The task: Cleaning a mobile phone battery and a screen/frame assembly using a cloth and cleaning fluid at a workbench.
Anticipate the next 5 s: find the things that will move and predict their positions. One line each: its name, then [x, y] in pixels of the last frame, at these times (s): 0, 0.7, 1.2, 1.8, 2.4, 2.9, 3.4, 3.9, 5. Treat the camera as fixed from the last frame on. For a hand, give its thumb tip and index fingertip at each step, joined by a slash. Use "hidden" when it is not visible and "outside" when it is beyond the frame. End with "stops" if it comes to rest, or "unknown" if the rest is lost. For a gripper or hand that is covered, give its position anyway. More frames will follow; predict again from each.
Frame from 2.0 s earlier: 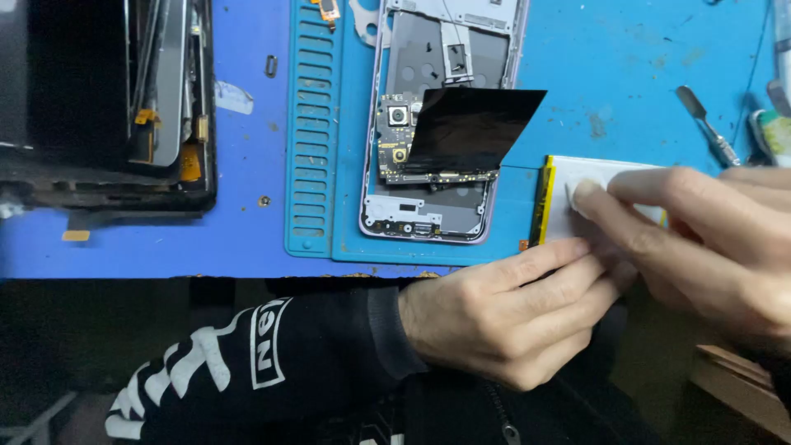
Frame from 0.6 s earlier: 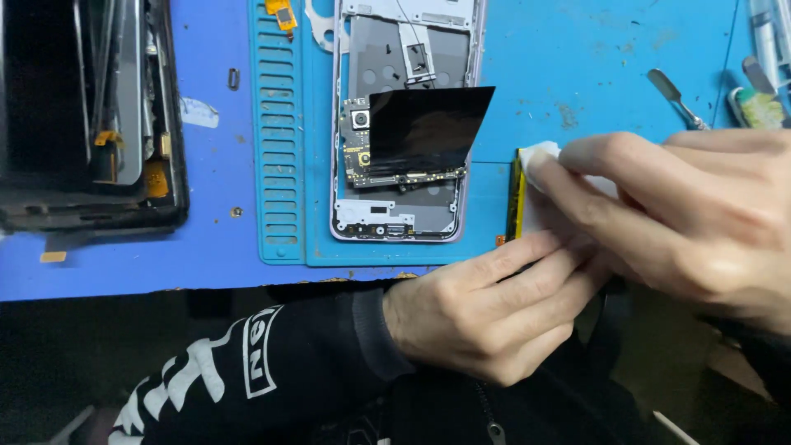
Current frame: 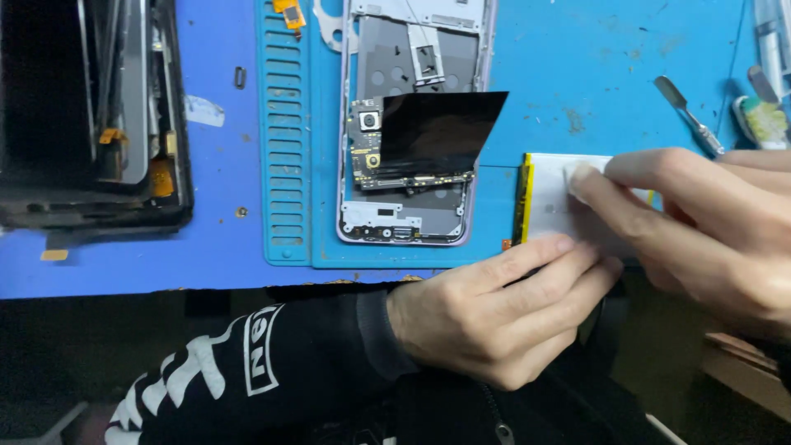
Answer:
small white wipe: [577, 179] [557, 172] [549, 165] [583, 184] [566, 172] [577, 173] [567, 179] [563, 172] [537, 170]
left hand: [548, 325]/[570, 283] [541, 325]/[579, 275] [549, 327]/[574, 276] [546, 325]/[562, 284] [540, 321]/[560, 280] [546, 319]/[567, 278] [542, 317]/[565, 277] [537, 320]/[562, 276] [530, 325]/[558, 278]
right hand: [650, 248]/[586, 189] [626, 240]/[557, 178] [619, 239]/[551, 173] [649, 243]/[589, 185] [630, 233]/[572, 186] [636, 212]/[586, 189] [633, 211]/[589, 183] [629, 224]/[570, 185] [586, 232]/[542, 177]

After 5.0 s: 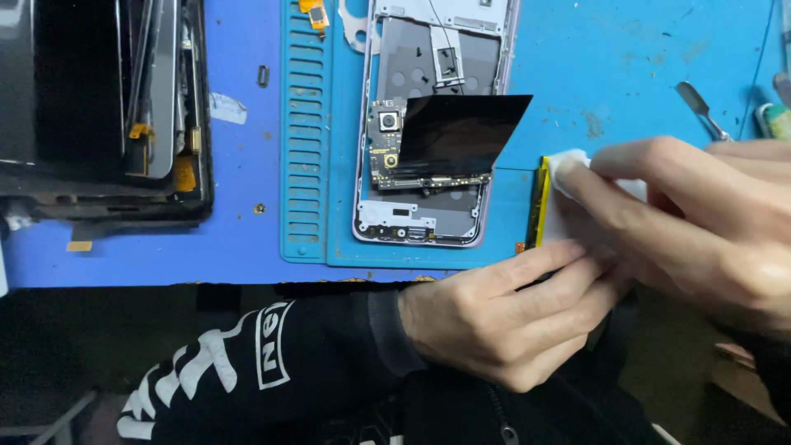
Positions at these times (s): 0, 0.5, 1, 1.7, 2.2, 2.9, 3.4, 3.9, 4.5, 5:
small white wipe: [569, 168] [585, 179] [573, 181] [550, 172] [553, 167] [589, 185] [567, 184] [553, 179] [577, 188] [571, 198]
left hand: [557, 325]/[588, 279] [562, 325]/[585, 285] [554, 323]/[581, 280] [555, 324]/[566, 287] [558, 324]/[573, 285] [558, 322]/[572, 284] [547, 326]/[574, 284] [541, 332]/[567, 286] [554, 336]/[568, 293] [542, 334]/[577, 293]
right hand: [618, 232]/[574, 175] [652, 210]/[602, 191] [641, 234]/[584, 189] [599, 229]/[555, 181] [612, 234]/[556, 168] [651, 226]/[602, 191] [639, 246]/[575, 194] [627, 238]/[556, 192] [637, 234]/[581, 192] [630, 253]/[568, 205]

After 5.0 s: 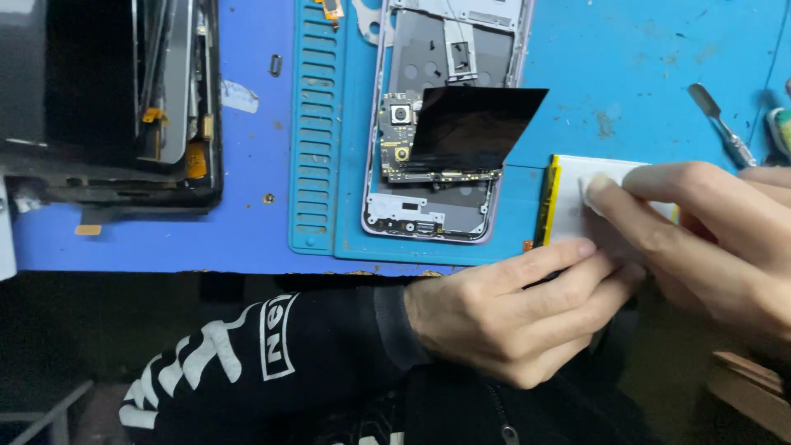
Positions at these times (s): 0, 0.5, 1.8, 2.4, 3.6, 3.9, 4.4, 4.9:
small white wipe: [596, 188] [575, 184] [576, 164] [621, 177] [639, 182] [636, 180] [597, 187] [572, 180]
right hand: [652, 243]/[595, 193] [667, 202]/[606, 183] [637, 202]/[589, 165] [661, 209]/[627, 175] [679, 217]/[643, 186] [675, 218]/[638, 181] [678, 205]/[636, 186] [643, 239]/[583, 183]

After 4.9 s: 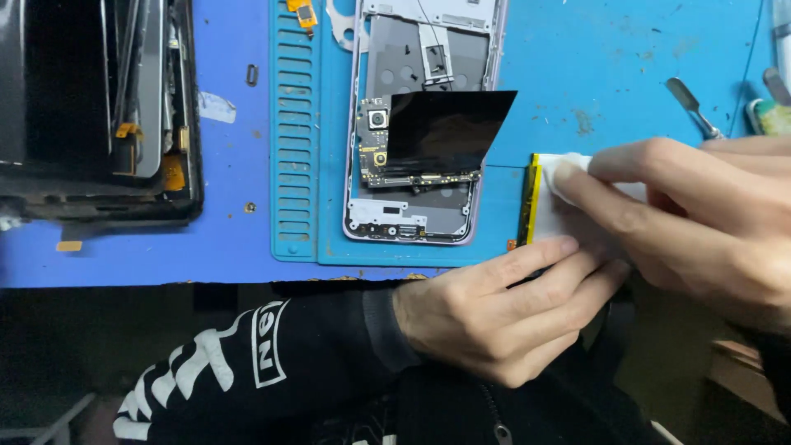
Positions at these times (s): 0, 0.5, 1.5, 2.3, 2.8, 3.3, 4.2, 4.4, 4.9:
small white wipe: [564, 173] [554, 161] [767, 170] outside outside hidden hidden hidden hidden
left hand: [562, 318]/[594, 270] [562, 318]/[596, 271] [564, 297]/[577, 275] [656, 286]/[697, 264] unknown
right hand: [637, 231]/[574, 176] [611, 228]/[555, 163] outside/[775, 193] outside outside [671, 279]/[667, 272] outside outside outside

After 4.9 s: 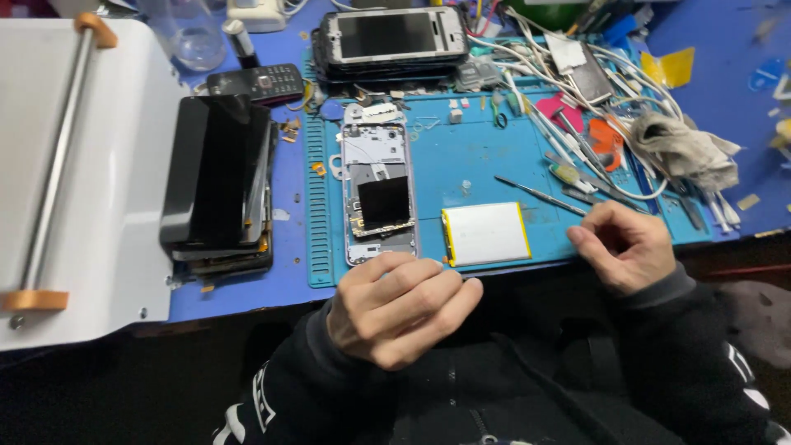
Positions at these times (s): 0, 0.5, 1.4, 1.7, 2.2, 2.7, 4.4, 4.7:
gray cleaning cloth: [684, 151] [684, 151] [628, 270] [447, 354] [281, 325] [155, 206] [304, 302] [347, 302]
left hand: [449, 294]/[473, 281] [466, 293]/[485, 281] [491, 316]/[496, 267] [484, 410]/[472, 357] [163, 323]/[227, 274] [62, 240]/[125, 187] [212, 288]/[277, 274] [282, 269]/[333, 269]
right hand: [575, 236]/[585, 240] [648, 171]/[655, 149] [643, 290]/[614, 269] [506, 374]/[445, 340] unknown

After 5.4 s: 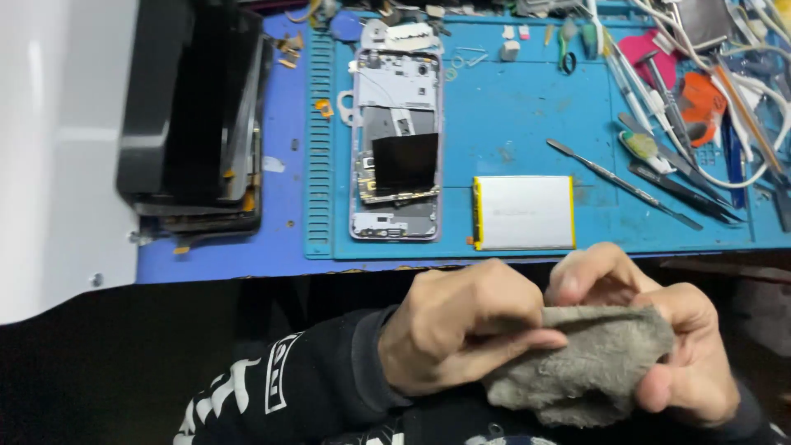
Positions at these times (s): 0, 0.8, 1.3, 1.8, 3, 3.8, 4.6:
gray cleaning cloth: [583, 365] [585, 228] [600, 230] [616, 230] [616, 235] [609, 232] [587, 227]
left hand: [552, 347]/[534, 310] [550, 288]/[569, 252] [543, 284]/[568, 249] [544, 284]/[573, 252] [545, 285]/[561, 259] [542, 287]/[557, 261] [546, 292]/[563, 265]
right hand: [651, 388]/[615, 361] [606, 245]/[588, 217] [608, 231]/[597, 223] [609, 220]/[603, 230] [626, 248]/[599, 235] [618, 252]/[591, 237] [610, 251]/[588, 232]

